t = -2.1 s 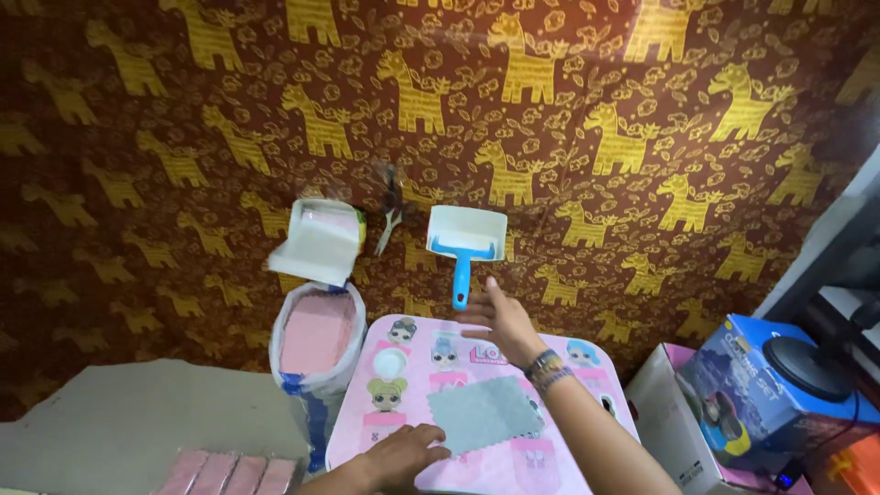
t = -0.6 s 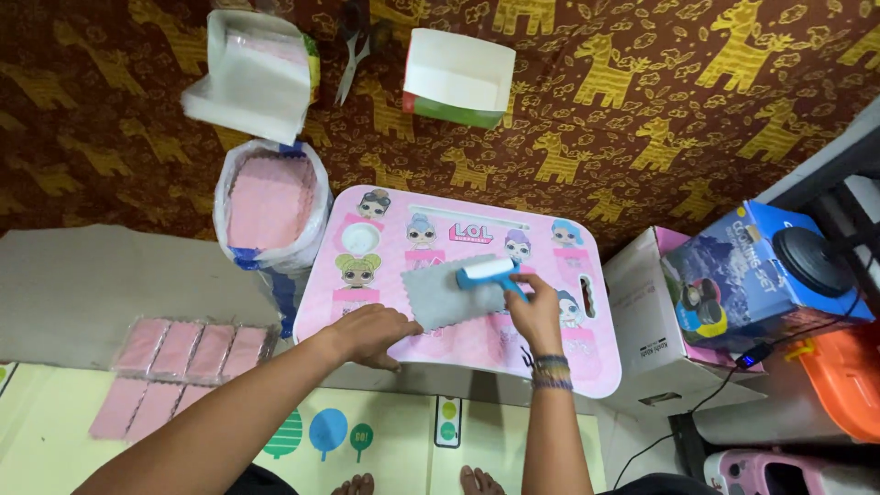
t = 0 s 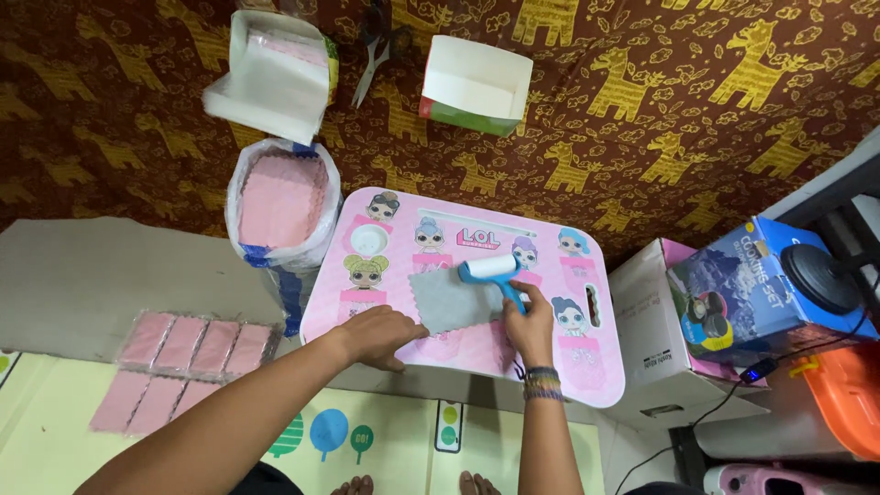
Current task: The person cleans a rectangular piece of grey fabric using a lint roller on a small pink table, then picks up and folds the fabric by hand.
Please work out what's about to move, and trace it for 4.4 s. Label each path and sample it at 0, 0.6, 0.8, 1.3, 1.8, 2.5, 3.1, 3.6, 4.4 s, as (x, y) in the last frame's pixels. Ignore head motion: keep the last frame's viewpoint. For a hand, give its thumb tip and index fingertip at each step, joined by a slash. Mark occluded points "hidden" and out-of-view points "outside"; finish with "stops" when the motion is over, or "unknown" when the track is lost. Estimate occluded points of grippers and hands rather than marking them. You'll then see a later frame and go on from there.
blue lint roller: (496, 278) (499, 324) (484, 313) (461, 270) (481, 322) (440, 282) (444, 318) (466, 334) (444, 281)
left hand: (399, 372)/(424, 336) (400, 373)/(425, 335) (400, 371)/(424, 335) (403, 375)/(419, 342) (402, 369)/(418, 334) (382, 343)/(377, 316) (380, 342)/(378, 317) (385, 350)/(386, 333) (387, 347)/(388, 340)
right hand: (507, 301)/(512, 283) (520, 341)/(522, 324) (498, 332)/(503, 317) (470, 292)/(475, 274) (495, 342)/(499, 322) (448, 300)/(453, 286) (452, 341)/(459, 319) (476, 353)/(483, 333) (449, 304)/(456, 285)

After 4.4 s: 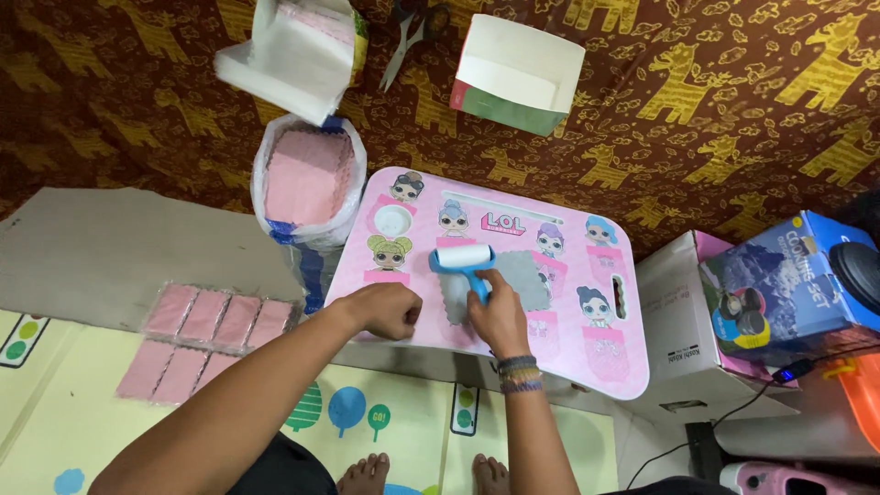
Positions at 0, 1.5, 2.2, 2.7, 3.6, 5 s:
blue lint roller: (467, 268) (492, 265) (530, 320) (507, 258) (545, 322) (546, 328)
left hand: (406, 332)/(408, 325) (429, 353)/(451, 324) (429, 352)/(443, 327) stops
right hand: (472, 292)/(479, 273) (502, 288)/(507, 269) (544, 339)/(552, 318) (514, 282)/(521, 262) (559, 341)/(564, 320) (561, 345)/(565, 330)

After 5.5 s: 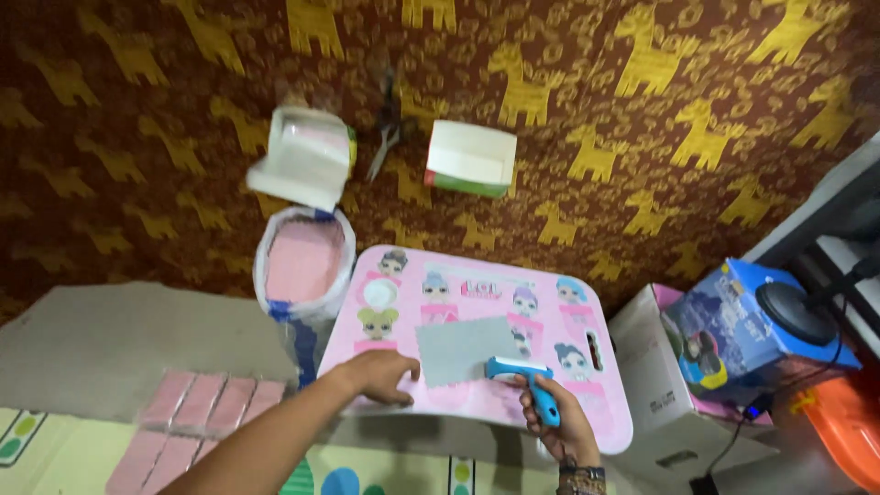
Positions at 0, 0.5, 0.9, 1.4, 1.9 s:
blue lint roller: (527, 378) (553, 205) (470, 183) stops
left hand: (407, 405)/(412, 380) (406, 409)/(410, 385) (408, 409)/(410, 384) (406, 401)/(410, 379) (424, 392)/(430, 364)
right hand: (538, 378)/(515, 383) (535, 237)/(528, 221) (468, 206)/(454, 200) (497, 230)/(478, 250) (514, 372)/(508, 353)

